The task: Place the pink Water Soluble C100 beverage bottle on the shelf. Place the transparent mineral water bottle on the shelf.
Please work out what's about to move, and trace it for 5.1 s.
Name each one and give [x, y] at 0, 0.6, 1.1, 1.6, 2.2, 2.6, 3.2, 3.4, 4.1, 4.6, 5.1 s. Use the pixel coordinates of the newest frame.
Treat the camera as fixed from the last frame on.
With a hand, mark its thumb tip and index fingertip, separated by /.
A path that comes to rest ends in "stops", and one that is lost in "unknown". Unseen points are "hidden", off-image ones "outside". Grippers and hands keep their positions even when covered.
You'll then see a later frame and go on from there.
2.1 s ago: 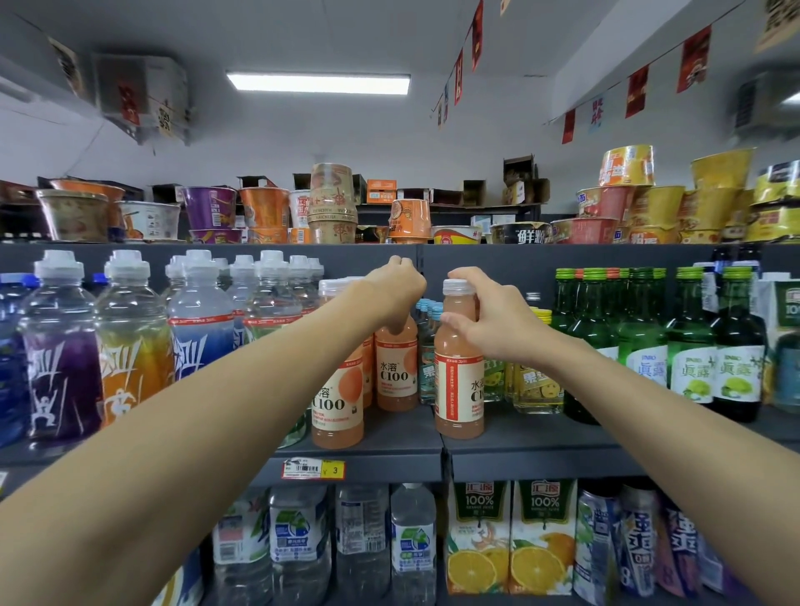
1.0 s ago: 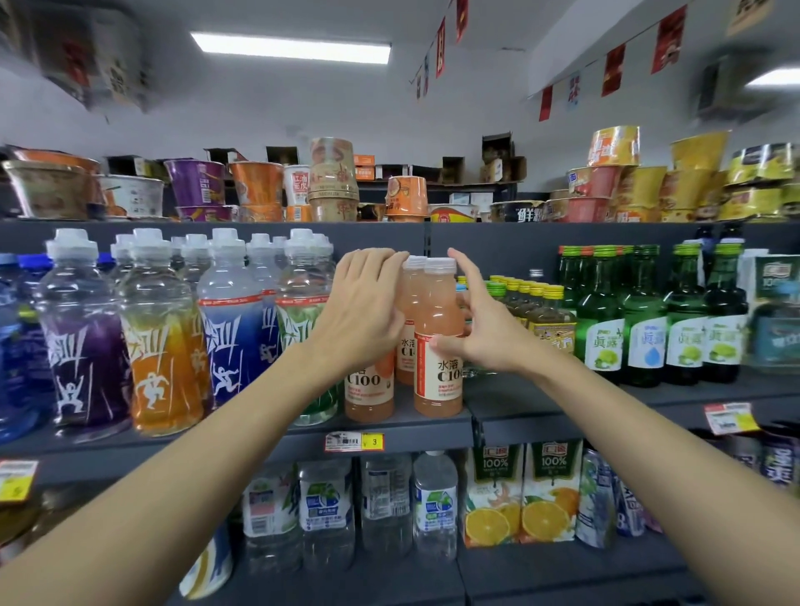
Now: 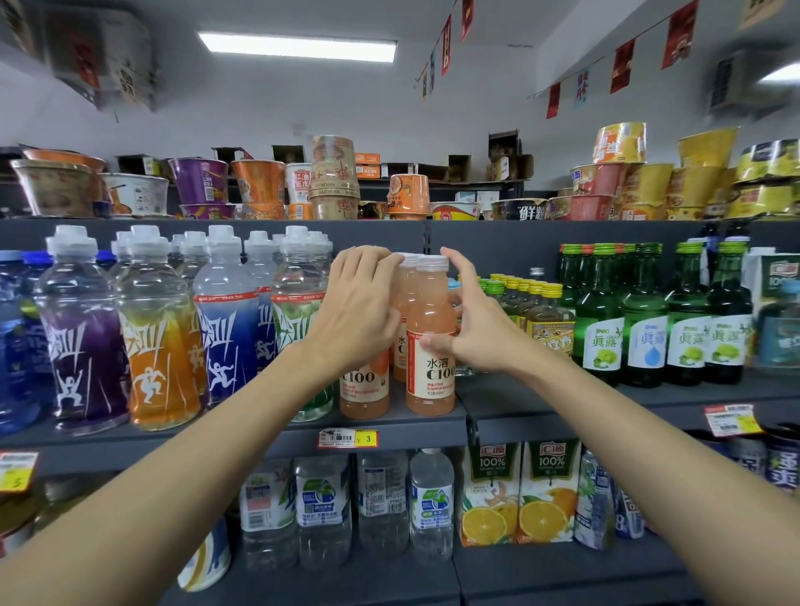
pink C100 bottle: [365, 356] [366, 334] stops
small clear water bottle: [431, 502] [431, 502] [431, 502] [431, 502] [431, 502] [439, 498] [457, 507] [455, 504] [453, 504] [449, 506] [444, 512]
large clear water bottle with blue label: [382, 497] [382, 497] [382, 497] [382, 497] [382, 497] [382, 497] [389, 495] [389, 493] [394, 514] stops
left hand: [385, 305]/[393, 261] [381, 381]/[354, 325] [382, 408]/[348, 362] [382, 409]/[347, 366] [387, 557]/[368, 520] [389, 568]/[368, 540] [422, 536]/[364, 547] [423, 536]/[367, 550] [404, 579]/[361, 547] [389, 584]/[377, 539] [422, 565]/[356, 540]
right hand: [419, 337]/[442, 247] [414, 376]/[445, 314] [414, 380]/[438, 339] [412, 396]/[445, 339] [414, 515]/[461, 496] [420, 524]/[458, 516] [431, 536]/[472, 516] [430, 536]/[471, 515] [424, 533]/[467, 523] [432, 551]/[464, 511] [428, 554]/[460, 522]

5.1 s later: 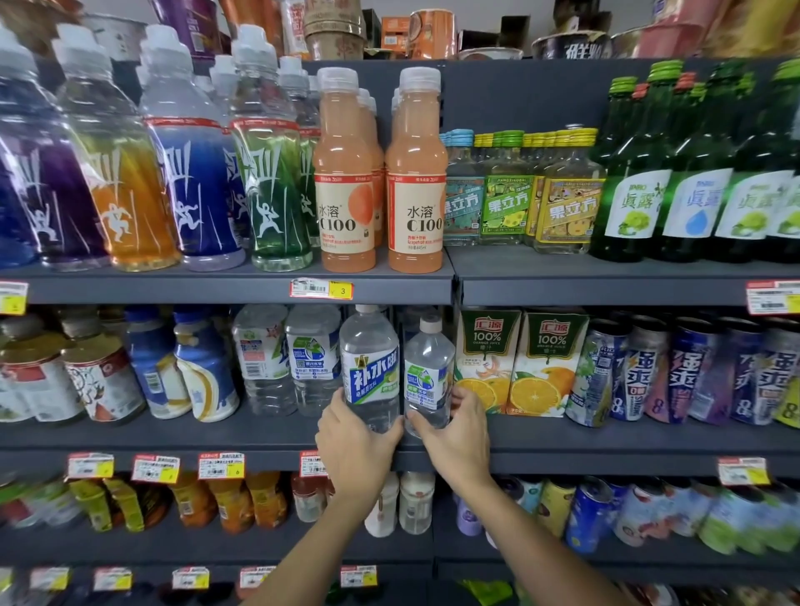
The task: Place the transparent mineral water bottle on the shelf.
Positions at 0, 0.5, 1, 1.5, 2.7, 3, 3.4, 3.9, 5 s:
left hand: [405, 420]/[345, 394] [389, 434]/[350, 395] [393, 427]/[355, 392] [396, 428]/[339, 409] [394, 432]/[347, 410] [377, 438]/[354, 407] [379, 437]/[346, 408] [377, 438]/[361, 405] [378, 439]/[360, 407]
right hand: [411, 411]/[448, 389] [413, 414]/[448, 390] [413, 414]/[447, 390] [403, 422]/[446, 401] [420, 423]/[439, 390] [426, 435]/[437, 390] [426, 438]/[435, 391] stops

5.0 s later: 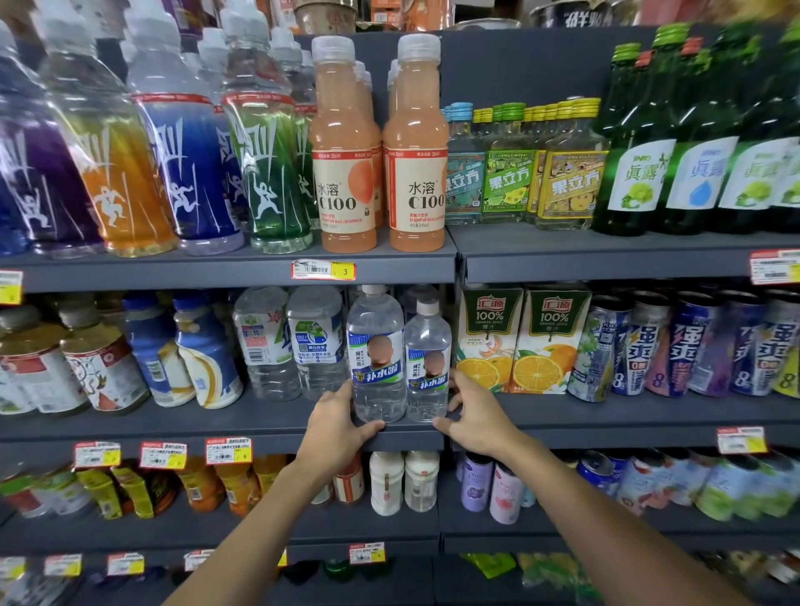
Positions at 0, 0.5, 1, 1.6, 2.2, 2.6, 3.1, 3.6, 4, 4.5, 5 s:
large clear water bottle with blue label: [318, 341] [318, 341] [318, 341] [314, 341] [314, 345] [309, 350] [307, 352] [307, 351] [297, 350] stops
clear water bottle with green label: [268, 341] [268, 341] [268, 341] [268, 341] [268, 341] [265, 341] [262, 344] [247, 349] stops
left hand: [383, 420]/[365, 389] [326, 388]/[322, 374] [260, 403]/[243, 387] [224, 426]/[217, 410] [248, 405]/[239, 390] [287, 378]/[240, 360] [285, 377]/[244, 361] [268, 388]/[230, 366] stops
right hand: [431, 421]/[435, 375] [411, 399]/[455, 375] [282, 397]/[343, 387] [296, 355]/[357, 360] [293, 368]/[351, 365] [297, 384]/[347, 373] [295, 399]/[349, 379] [289, 378]/[346, 368] [287, 388]/[329, 377] [284, 381]/[337, 359] [279, 399]/[340, 390]

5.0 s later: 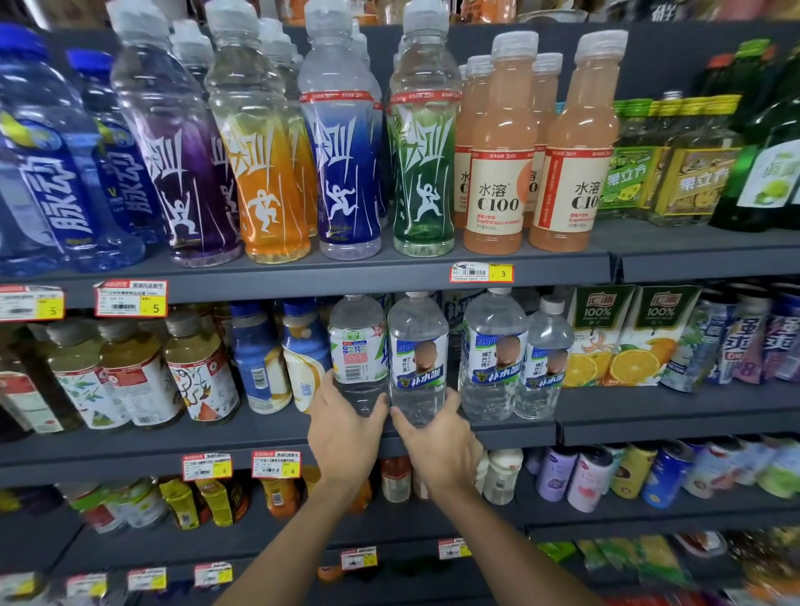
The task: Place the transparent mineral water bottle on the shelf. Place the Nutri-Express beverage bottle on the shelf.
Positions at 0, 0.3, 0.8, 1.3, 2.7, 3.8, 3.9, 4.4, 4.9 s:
large clear water bottle with blue label: [418, 357] [422, 358] [437, 358] stops
clear water bottle with green label: [359, 352] [359, 353] [358, 352] [369, 355] [380, 360] stops
left hand: [384, 393]/[336, 370] [391, 390]/[335, 371] [400, 387]/[332, 377] [400, 400]/[355, 367] [388, 427]/[367, 376] [316, 417]/[319, 396] [286, 420]/[291, 401] [247, 436]/[248, 412] [265, 403]/[237, 387]
right hand: [397, 403]/[449, 390] [400, 403]/[454, 398] [411, 418]/[466, 418] [418, 419]/[467, 419] [431, 425]/[465, 416] [401, 446]/[403, 450] [375, 446]/[373, 450] [280, 399]/[343, 377] [293, 399]/[329, 390]

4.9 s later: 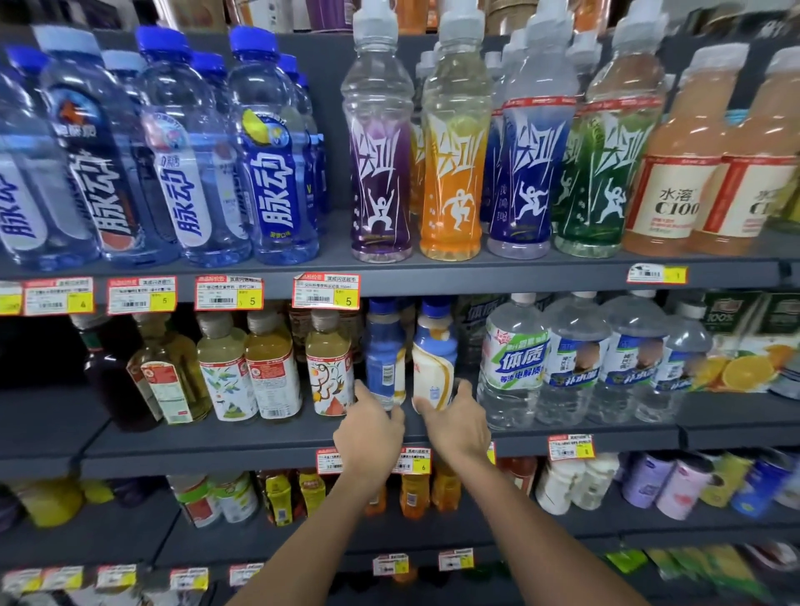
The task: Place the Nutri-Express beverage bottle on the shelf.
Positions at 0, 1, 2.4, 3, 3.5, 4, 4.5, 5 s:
blue and white Nutri-Express bottle: [434, 357] [437, 365] [439, 369] [440, 370] [440, 370] [441, 370] [441, 368] [449, 367]
blue and white Nutri-Express bottle: [385, 355] [387, 369] [391, 370] [393, 369] [392, 370] [392, 369] [392, 369] [399, 368]
left hand: [394, 400]/[362, 383] [391, 408]/[370, 388] [396, 421]/[379, 403] [395, 422]/[380, 404] [399, 440]/[379, 404] [398, 439]/[381, 409] [408, 431]/[384, 408] [416, 429]/[390, 405]
right hand: [419, 397]/[450, 389] [432, 412]/[445, 399] [439, 423]/[448, 397] [440, 422]/[446, 401] [441, 428]/[449, 411] [447, 432]/[451, 410] [429, 425]/[452, 413] [440, 422]/[459, 412]

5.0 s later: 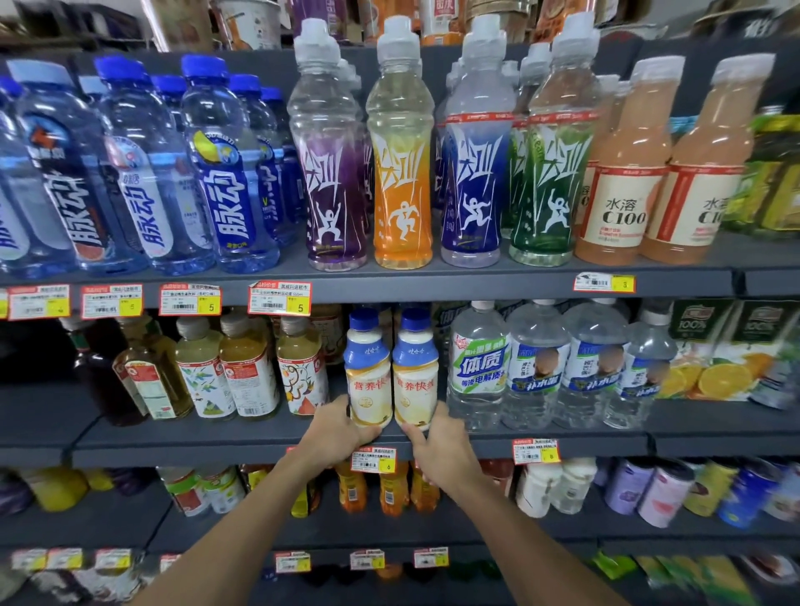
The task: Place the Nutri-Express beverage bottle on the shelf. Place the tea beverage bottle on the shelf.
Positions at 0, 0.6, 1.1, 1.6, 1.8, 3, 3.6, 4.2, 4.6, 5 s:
amber tea bottle with red and white label: [248, 366] [248, 366] [248, 366] [248, 366] [248, 367] [255, 379] [257, 377] [265, 379] stops
left hand: [383, 429]/[362, 405] [381, 429]/[363, 401] [283, 426]/[282, 417] [247, 421]/[241, 414] [251, 413]/[233, 411] [266, 413]/[237, 400] [281, 408]/[235, 402] [280, 418]/[252, 395] [266, 428]/[257, 392] [274, 424]/[260, 390]
right hand: [405, 423]/[427, 413] [411, 422]/[431, 404] [301, 424]/[322, 408] [288, 403]/[327, 404] [286, 414]/[328, 410] [291, 419]/[328, 415] stops

